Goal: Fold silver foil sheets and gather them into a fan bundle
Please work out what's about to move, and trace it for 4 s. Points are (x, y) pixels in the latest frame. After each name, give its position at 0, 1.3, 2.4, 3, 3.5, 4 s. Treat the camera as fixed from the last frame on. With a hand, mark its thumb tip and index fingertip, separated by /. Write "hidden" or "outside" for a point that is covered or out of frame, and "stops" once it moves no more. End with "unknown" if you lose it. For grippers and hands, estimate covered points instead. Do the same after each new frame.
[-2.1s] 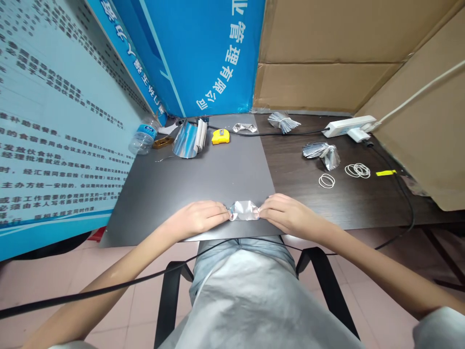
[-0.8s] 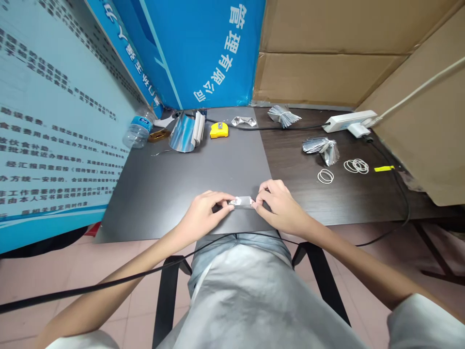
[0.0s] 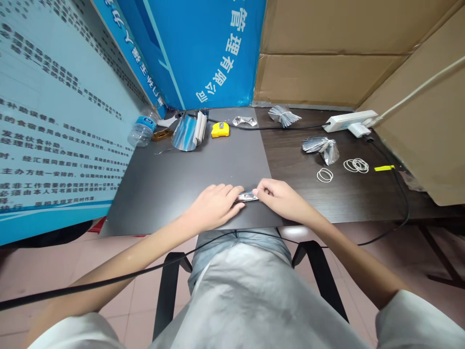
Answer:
folded silver foil sheet: (248, 197) (244, 176) (235, 176) (234, 172) (236, 141) (237, 147)
left hand: (242, 205)/(239, 194) (230, 186)/(236, 185) (218, 170)/(219, 162) (208, 172)/(208, 165) (229, 137)/(228, 139) (231, 141)/(234, 142)
right hand: (253, 190)/(262, 200) (249, 190)/(238, 191) (248, 175)/(247, 161) (252, 170)/(249, 166) (248, 135)/(250, 134) (246, 143)/(249, 141)

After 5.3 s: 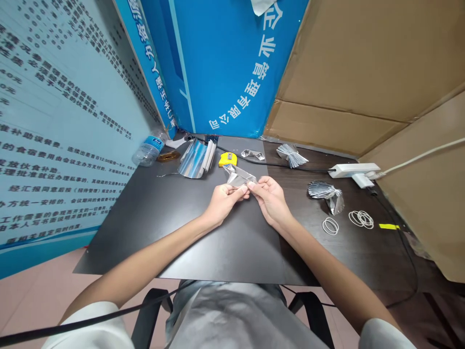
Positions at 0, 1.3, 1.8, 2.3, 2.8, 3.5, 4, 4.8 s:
folded silver foil sheet: (239, 177) (240, 198) (239, 205) (240, 207) (240, 215) (248, 185) (245, 185) (246, 191)
left hand: (251, 187)/(249, 191) (247, 189)/(242, 196) (251, 198)/(246, 194) (252, 197)/(245, 197) (254, 205)/(247, 207) (237, 180)/(232, 182) (234, 182)/(232, 179) (240, 191)/(232, 184)
right hand: (250, 184)/(260, 184) (248, 190)/(246, 191) (245, 194)/(250, 199) (246, 195)/(249, 196) (249, 201)/(252, 204) (263, 181)/(268, 179) (261, 181)/(259, 179) (255, 190)/(258, 184)

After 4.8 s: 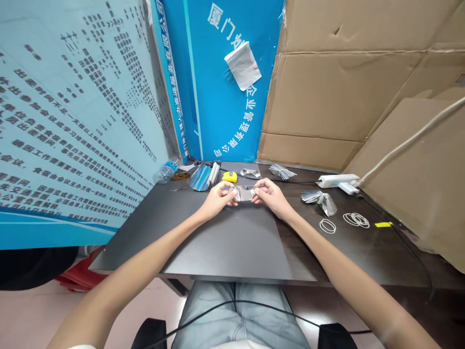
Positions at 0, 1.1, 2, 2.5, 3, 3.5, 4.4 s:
folded silver foil sheet: (245, 194) (241, 192) (243, 195) (241, 195) (242, 206) (243, 204) (251, 216)
left hand: (240, 192)/(234, 190) (231, 185)/(235, 182) (231, 195)/(237, 193) (238, 198)/(242, 191) (239, 204)/(242, 207) (241, 203)/(244, 206) (234, 219)/(246, 216)
right hand: (252, 190)/(255, 189) (249, 191)/(253, 189) (256, 192)/(255, 191) (247, 196)/(247, 194) (248, 205)/(246, 206) (251, 197)/(244, 200) (269, 221)/(259, 218)

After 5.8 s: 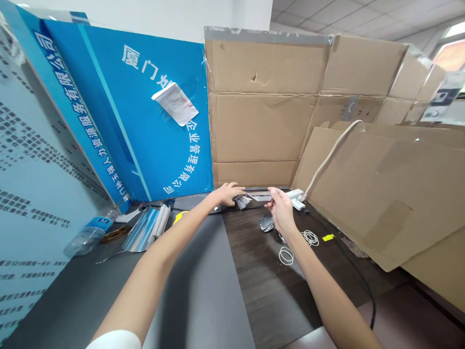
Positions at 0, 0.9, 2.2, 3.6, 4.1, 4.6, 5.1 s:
folded silver foil sheet: (261, 198) (248, 201) (214, 252) (203, 247) (192, 243) (192, 240) hidden
banded fan bundle of folded foil: (241, 201) (241, 204) (200, 267) (203, 255) (194, 259) (194, 259) (193, 251)
left hand: (232, 202)/(247, 192) (242, 200)/(241, 196) (199, 276)/(197, 267) (191, 255)/(193, 249) (188, 248)/(188, 248) (188, 250)/(189, 256) (199, 280)/(189, 235)
right hand: (271, 188)/(269, 189) (252, 201)/(250, 201) (211, 256)/(210, 255) (199, 257)/(206, 255) (192, 252)/(199, 253) (191, 247)/(201, 252) (191, 240)/(199, 246)

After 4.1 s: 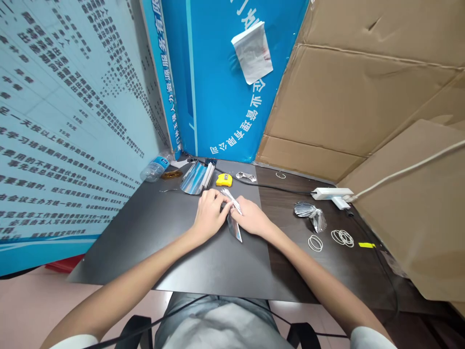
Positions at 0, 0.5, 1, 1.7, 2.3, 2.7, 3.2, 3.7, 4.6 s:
left hand: (230, 204)/(228, 204) (231, 206)/(230, 211) (237, 231)/(237, 194) (240, 224)/(239, 198) (229, 203)/(229, 203) (233, 207)/(232, 207) (238, 219)/(234, 205) (239, 220)/(239, 192) (238, 209)/(242, 203)
right hand: (232, 208)/(237, 211) (232, 204)/(238, 211) (236, 199)/(238, 205) (233, 209)/(230, 205) (234, 203)/(233, 207) (230, 218)/(229, 200) (236, 211)/(233, 208) (241, 220)/(229, 209) (242, 206)/(230, 218)

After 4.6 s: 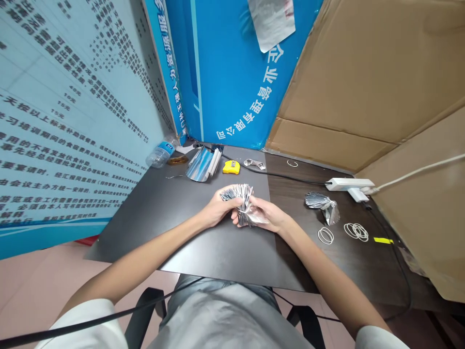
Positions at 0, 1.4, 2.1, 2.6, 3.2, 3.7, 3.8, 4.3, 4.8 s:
banded fan bundle of folded foil: (240, 203) (242, 201) (244, 200) (248, 198) (249, 198) (247, 197) (248, 197) (248, 198) (268, 181)
left hand: (245, 200)/(249, 192) (217, 180)/(218, 180) (242, 199)/(235, 176) unknown
right hand: (249, 196)/(236, 208) (264, 186)/(263, 182) (254, 189)/(257, 181) (244, 211)/(262, 177) (246, 193)/(256, 178) (254, 184)/(246, 185) (253, 184)/(247, 182) (247, 186)/(245, 181) (263, 199)/(269, 168)

